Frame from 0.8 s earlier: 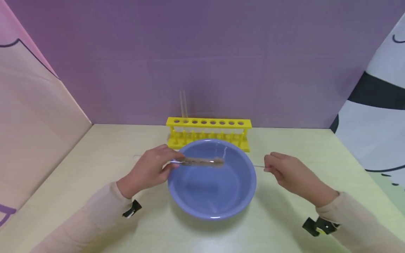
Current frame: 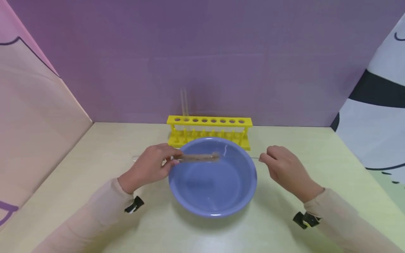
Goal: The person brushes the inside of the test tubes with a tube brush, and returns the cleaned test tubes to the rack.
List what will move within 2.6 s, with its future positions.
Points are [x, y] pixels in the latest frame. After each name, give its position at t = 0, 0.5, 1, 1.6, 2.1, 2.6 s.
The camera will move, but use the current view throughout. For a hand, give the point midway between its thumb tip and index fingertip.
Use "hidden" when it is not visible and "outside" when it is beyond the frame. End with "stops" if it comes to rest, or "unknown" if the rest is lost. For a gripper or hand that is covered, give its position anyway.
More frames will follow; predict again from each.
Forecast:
clear glass test tube: [173, 158] [174, 161] [176, 162] [177, 163] [179, 162] [182, 161]
wire tube brush with brown bristles: [221, 157] [219, 161] [217, 163] [216, 164] stops
left hand: [182, 160] [183, 162] [185, 164] [186, 165] [189, 164] [193, 163]
right hand: [265, 161] [262, 163] [261, 164] [259, 163] [256, 165] [255, 169]

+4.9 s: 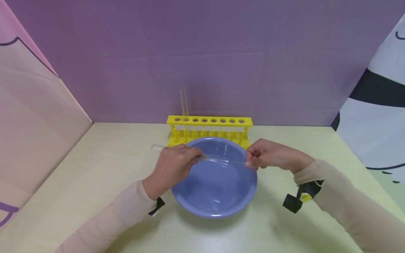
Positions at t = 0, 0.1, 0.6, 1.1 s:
right hand: [250, 167] [249, 166] [245, 166] [240, 166]

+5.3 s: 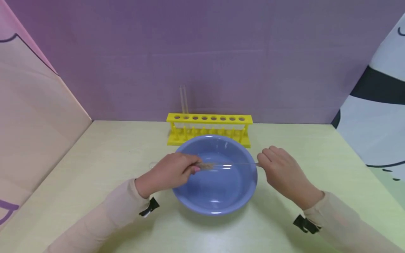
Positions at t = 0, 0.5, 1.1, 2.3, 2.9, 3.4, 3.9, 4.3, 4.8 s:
clear glass test tube: [190, 166] [188, 165] [186, 166] [184, 163] [184, 160] [182, 158] [180, 158] [178, 157] [177, 155]
wire tube brush with brown bristles: [218, 165] [220, 165] [221, 165] [226, 165] [228, 163] [229, 162] [230, 162] stops
left hand: [200, 170] [198, 169] [195, 168] [192, 166] [190, 163] [189, 161] [185, 161] [184, 160] [182, 159]
right hand: [261, 164] [264, 163] [267, 165] [271, 167] [274, 166] [273, 167] [275, 167] [276, 168] [280, 169]

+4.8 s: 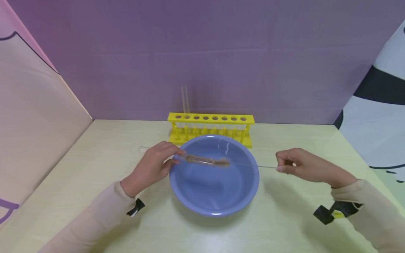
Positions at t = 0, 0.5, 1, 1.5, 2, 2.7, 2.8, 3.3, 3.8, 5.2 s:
clear glass test tube: [178, 155] [177, 155] [175, 155] [172, 156] [170, 156] [169, 158] [169, 159] [169, 160] [169, 160] [166, 163]
wire tube brush with brown bristles: [234, 164] [236, 163] [238, 163] [238, 163] [237, 161] [236, 160] [236, 160] [235, 162] [237, 163] [242, 163]
left hand: [183, 159] [182, 158] [179, 158] [178, 160] [177, 160] [179, 162] [179, 162] [180, 163] [180, 163] [175, 166]
right hand: [282, 170] [284, 170] [287, 171] [285, 170] [283, 169] [280, 167] [279, 168] [277, 170] [281, 167] [290, 162]

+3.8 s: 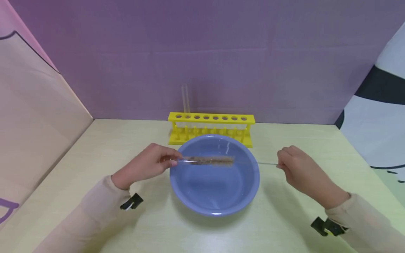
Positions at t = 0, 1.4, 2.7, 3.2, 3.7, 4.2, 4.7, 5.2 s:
clear glass test tube: [170, 160] [166, 163] [163, 163] [160, 159] [159, 159] [161, 161] stops
wire tube brush with brown bristles: [238, 162] [243, 163] [246, 164] [252, 162] [254, 161] [251, 162] [250, 163] [248, 163]
left hand: [181, 163] [175, 166] [171, 167] [166, 163] [165, 162] [168, 164] [170, 165] [172, 164]
right hand: [282, 167] [291, 162] [295, 164] [300, 163] [302, 162] [299, 162] [295, 162] [293, 162]

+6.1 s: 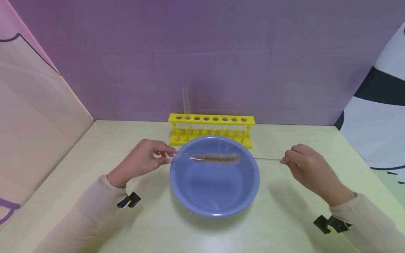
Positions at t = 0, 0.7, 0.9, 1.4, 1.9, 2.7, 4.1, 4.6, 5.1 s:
clear glass test tube: [168, 154] [169, 151] [171, 149] [172, 145] [171, 144] [175, 146] [177, 148] [179, 149] [180, 150]
wire tube brush with brown bristles: [242, 158] [240, 158] [238, 156] [236, 155] [233, 152] [230, 151] [222, 149] [220, 149] [217, 149]
left hand: [175, 157] [177, 154] [178, 152] [179, 149] [178, 146] [182, 148] [187, 150] [190, 150] [192, 151]
right hand: [287, 163] [279, 165] [278, 166] [275, 167] [272, 166] [268, 162] [262, 156] [261, 153] [257, 151]

